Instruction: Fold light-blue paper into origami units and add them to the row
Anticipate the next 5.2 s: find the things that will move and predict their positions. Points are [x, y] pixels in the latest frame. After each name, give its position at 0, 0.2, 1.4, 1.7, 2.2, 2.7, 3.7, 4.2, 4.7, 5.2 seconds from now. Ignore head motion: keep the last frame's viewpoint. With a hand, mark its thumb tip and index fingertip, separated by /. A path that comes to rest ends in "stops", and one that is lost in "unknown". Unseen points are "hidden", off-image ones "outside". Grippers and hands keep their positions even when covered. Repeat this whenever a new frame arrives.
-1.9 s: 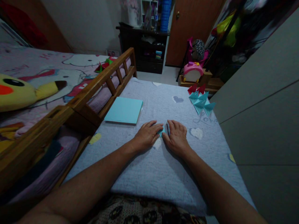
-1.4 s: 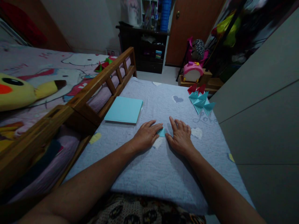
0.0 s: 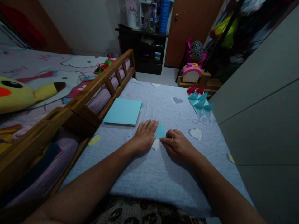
light-blue origami unit: [160, 132] [160, 132] [162, 138] stops
left hand: [154, 136]/[158, 123] [154, 137]/[158, 123] [158, 136]/[158, 133] [158, 135]/[159, 135] [161, 133]/[163, 135] [162, 133]/[163, 134] stops
right hand: [164, 143]/[160, 144] [166, 144]/[162, 144] [171, 139]/[166, 141] [168, 136]/[165, 131] [166, 134]/[165, 132] [166, 134]/[165, 134] [165, 133]/[167, 135] stops

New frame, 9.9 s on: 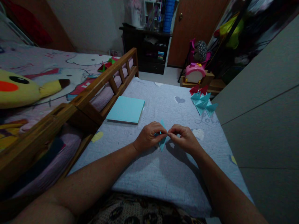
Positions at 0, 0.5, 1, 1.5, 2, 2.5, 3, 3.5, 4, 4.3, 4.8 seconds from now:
right hand: [169, 134]/[169, 137] [168, 133]/[169, 137] [167, 133]/[170, 137] [168, 132]/[170, 136] [168, 132]/[169, 136] [167, 133]/[169, 136] [166, 135]/[166, 134] [166, 133]/[168, 135] [168, 132]/[168, 136] [171, 132]/[168, 130] [165, 133]/[165, 135]

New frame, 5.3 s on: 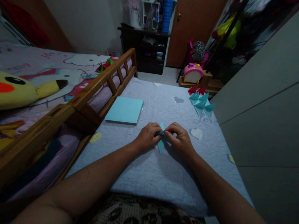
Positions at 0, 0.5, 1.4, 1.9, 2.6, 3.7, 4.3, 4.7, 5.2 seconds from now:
light-blue origami unit: [162, 137] [161, 134] [169, 133] [162, 139] [170, 126] [209, 113] stops
left hand: [162, 136]/[162, 138] [164, 129]/[165, 131] [152, 115]/[161, 121] [164, 131]/[164, 127] [159, 125]/[159, 118] [159, 130]/[159, 126] stops
right hand: [166, 132]/[165, 136] [178, 123]/[174, 120] [174, 129]/[173, 129] [168, 133]/[166, 134] [175, 125]/[172, 125] [214, 118]/[209, 117] [213, 117]/[210, 116] stops

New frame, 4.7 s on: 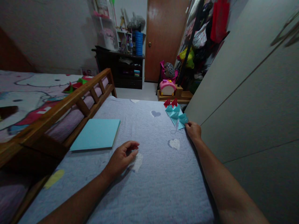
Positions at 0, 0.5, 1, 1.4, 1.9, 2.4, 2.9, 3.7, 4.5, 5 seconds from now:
light-blue paper sheet: [97, 134] [97, 134] [97, 134] [97, 134] [97, 134] [97, 134] [97, 134] [96, 132] [98, 131] [125, 131]
left hand: [138, 151]/[139, 146] [138, 151]/[139, 146] [138, 152]/[139, 147] [138, 152]/[139, 147] [133, 148]/[136, 146] [116, 139]/[111, 130] [114, 139]/[112, 131] [115, 139]/[114, 131] [110, 137]/[111, 140] [121, 142]/[125, 143]
right hand: [186, 124]/[185, 125] [186, 123]/[185, 124] [185, 123]/[184, 125] [184, 123]/[183, 125] [183, 128]/[183, 127] [141, 167]/[137, 163] [142, 156]/[139, 158] [143, 155]/[140, 157] [143, 156]/[140, 158] [150, 147]/[149, 136]

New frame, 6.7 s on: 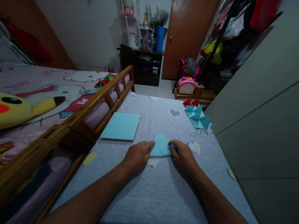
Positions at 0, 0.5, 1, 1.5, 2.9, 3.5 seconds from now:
light-blue paper sheet: [161, 147] [159, 148] [160, 147] [159, 147] [166, 150] [166, 151]
left hand: [151, 149]/[155, 143] [148, 152]/[154, 146] [149, 151]/[155, 143] [154, 147]/[150, 145] [159, 147]/[156, 153] [160, 147]/[155, 153]
right hand: [171, 147]/[167, 145] [169, 146]/[166, 146] [170, 147]/[167, 142] [169, 147]/[167, 141] [170, 146]/[173, 154] [170, 146]/[169, 152]

